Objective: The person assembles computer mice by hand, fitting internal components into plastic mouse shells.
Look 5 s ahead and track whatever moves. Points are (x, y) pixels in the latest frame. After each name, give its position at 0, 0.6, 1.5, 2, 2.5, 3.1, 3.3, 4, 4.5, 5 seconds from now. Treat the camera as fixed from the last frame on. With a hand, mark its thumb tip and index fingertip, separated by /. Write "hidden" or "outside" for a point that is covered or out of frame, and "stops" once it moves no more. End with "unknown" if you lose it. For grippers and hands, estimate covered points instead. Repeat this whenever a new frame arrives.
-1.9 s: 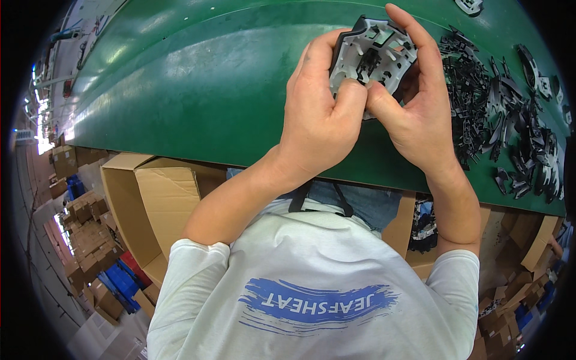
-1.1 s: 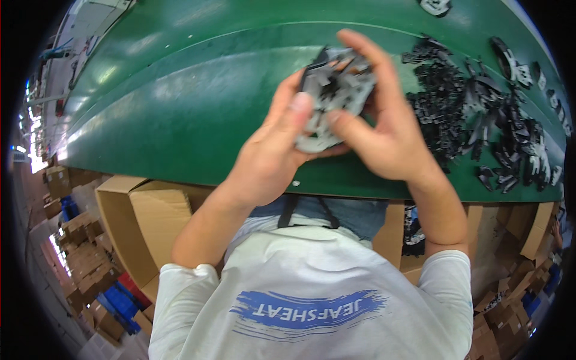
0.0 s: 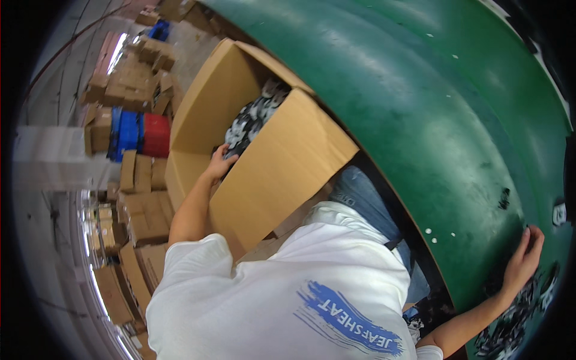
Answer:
grey and black mouse shell: (560, 214) (560, 214) (523, 213) (529, 193) (511, 212) (507, 235) (505, 232) (504, 227) stops
small black plastic insert: hidden hidden (518, 239) (498, 230) (506, 237) (506, 232) (506, 231) (505, 226) stops
left hand: (235, 154)/(227, 143) (453, 63)/(456, 47) (528, 179)/(534, 200) (522, 168)/(531, 191) (511, 192)/(520, 188) (507, 236)/(514, 214) (500, 247)/(515, 215) (495, 236)/(512, 208) (495, 221)/(514, 204) (495, 221)/(513, 205)
right hand: (529, 232)/(532, 226) (502, 234)/(508, 231) (515, 248)/(522, 248) (495, 237)/(507, 225) (507, 245)/(519, 235) (511, 236)/(515, 238) (510, 238)/(517, 238) (500, 244)/(528, 224) (493, 233)/(526, 225) (497, 233)/(525, 222)

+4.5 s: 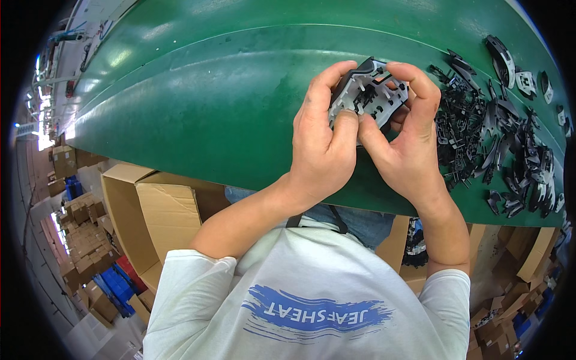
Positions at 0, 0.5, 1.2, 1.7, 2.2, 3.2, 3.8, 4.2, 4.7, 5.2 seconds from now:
grey and black mouse shell: (367, 97) (374, 97) (373, 97) (375, 92) (369, 101) (361, 106) (124, 136) (141, 232) (168, 238) hidden
small black plastic insert: (364, 97) (368, 97) (369, 96) (376, 91) (367, 102) (361, 107) (126, 133) hidden hidden hidden
small black plastic insert: (343, 76) (343, 76) (343, 76) (343, 76) (343, 76) (343, 76) (343, 76) (343, 76) (361, 79) (365, 84)
left hand: (345, 109)/(350, 67) (351, 106)/(355, 69) (353, 107)/(355, 70) (359, 109)/(358, 63) (353, 117)/(353, 70) (346, 90)/(362, 66) (104, 142)/(121, 113) (132, 223)/(137, 222) (162, 234)/(162, 236) (159, 74)/(156, 61)
right hand: (365, 119)/(392, 67) (372, 113)/(392, 65) (377, 111)/(385, 57) (383, 111)/(403, 52) (374, 117)/(386, 67) (383, 134)/(383, 52) (433, 79)/(434, 52) (389, 81)/(369, 55) (389, 74)/(374, 59) (376, 105)/(366, 89)

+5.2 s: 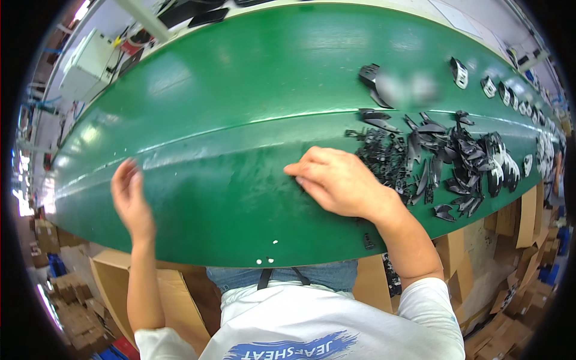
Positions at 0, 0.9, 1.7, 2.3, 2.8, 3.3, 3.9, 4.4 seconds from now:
grey and black mouse shell: (376, 85) (282, 77) (285, 181) (289, 181) (287, 184) (282, 183) (287, 183) (281, 188)
small black plastic insert: (287, 171) (294, 178) (282, 178) (287, 180) (286, 185) stops
left hand: (136, 176)/(132, 163) (286, 93)/(278, 63) (264, 185)/(281, 150) (268, 184)/(286, 152) (291, 197)/(286, 156) (287, 192)/(279, 157) (294, 195)/(280, 155) (281, 197)/(277, 158)
right hand: (304, 180)/(294, 170) (303, 181)/(299, 172) (296, 173)/(299, 166) (300, 174)/(305, 172) (303, 184)/(300, 174) (298, 185)/(298, 179) (303, 180)/(308, 177) (302, 183)/(299, 146)

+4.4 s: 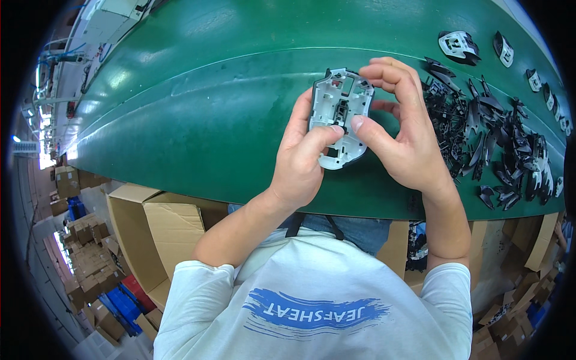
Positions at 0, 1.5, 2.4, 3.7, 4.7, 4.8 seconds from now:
grey and black mouse shell: (340, 117) (349, 109) (361, 112) (140, 269) hidden hidden
small black plastic insert: (341, 113) (344, 111) (356, 109) hidden hidden hidden
left hand: (333, 132)/(332, 88) (330, 128)/(321, 67) (342, 154)/(337, 82) (158, 246)/(154, 241) (149, 217)/(133, 220) (139, 216)/(125, 219)
right hand: (360, 119)/(364, 75) (351, 123)/(358, 74) (367, 123)/(362, 68) (419, 81)/(422, 67) (425, 77)/(416, 69) (423, 78)/(417, 72)

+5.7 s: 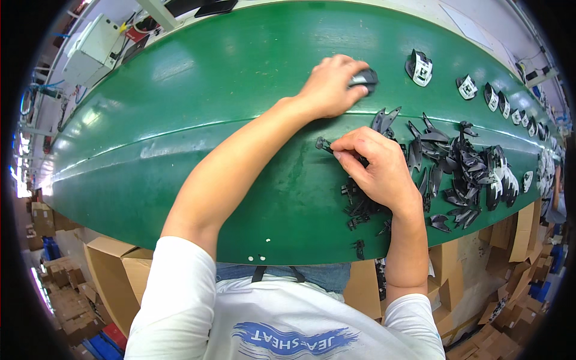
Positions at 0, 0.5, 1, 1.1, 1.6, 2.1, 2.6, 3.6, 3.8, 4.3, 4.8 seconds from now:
grey and black mouse shell: (362, 81) (301, 162) (301, 190) (306, 191) (307, 190) (297, 190) (302, 190) (298, 179) (298, 180) (308, 188) (302, 200)
small black plastic insert: (325, 145) (311, 164) (304, 187) (307, 192) (307, 190) (298, 186) (301, 186) (298, 177) (297, 178) (305, 184) (302, 199)
left hand: (361, 90)/(360, 60) (276, 135)/(312, 134) (289, 161)/(319, 167) (298, 167)/(322, 169) (308, 200)/(312, 163) (296, 200)/(298, 167) (300, 201)/(300, 166) (289, 188)/(287, 162) (288, 190)/(286, 164) (298, 202)/(297, 168) (291, 219)/(300, 174)
right hand: (342, 153)/(341, 146) (333, 164)/(330, 160) (325, 187)/(321, 184) (326, 189)/(323, 186) (321, 189)/(320, 181) (316, 190)/(314, 178) (317, 192)/(309, 169) (304, 187)/(305, 133) (304, 189)/(302, 137) (313, 198)/(309, 132) (317, 217)/(304, 132)

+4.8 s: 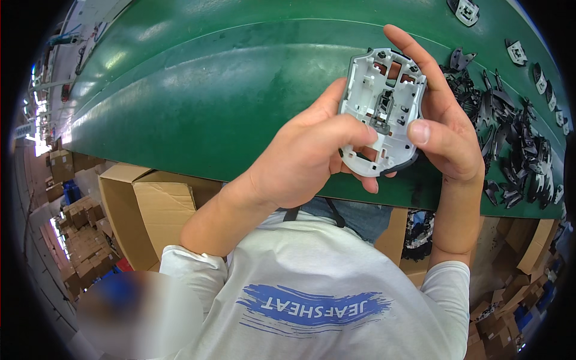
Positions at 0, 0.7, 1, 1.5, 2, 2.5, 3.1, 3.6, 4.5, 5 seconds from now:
grey and black mouse shell: (383, 112) (330, 105) (98, 140) (136, 213) (161, 230) hidden hidden hidden hidden hidden
grey and black mouse shell: (464, 11) (464, 11) (464, 11) (464, 11) (464, 11) (464, 11) (464, 11) outside (364, 69) (353, 70)
small black plastic insert: (383, 110) (333, 103) (96, 139) hidden hidden hidden hidden hidden hidden hidden
small black plastic insert: (416, 192) (416, 192) (416, 192) (427, 151) (387, 137) (400, 114) (423, 67) (446, 50) (362, 73) (352, 73)
left hand: (370, 132)/(375, 84) (279, 78)/(331, 64) (81, 155)/(92, 121) (131, 210)/(128, 214) (159, 232)/(153, 231) (132, 212)/(125, 209) outside outside (362, 96)/(364, 47) (354, 105)/(349, 45)
right hand: (414, 132)/(388, 35) (521, 78)/(516, 34) (426, 191)/(439, 161) (419, 149)/(419, 139) (385, 138)/(383, 128) (371, 124)/(366, 112) (425, 71)/(441, 56) (446, 55)/(458, 42) (373, 79)/(381, 59) (371, 86)/(375, 73)

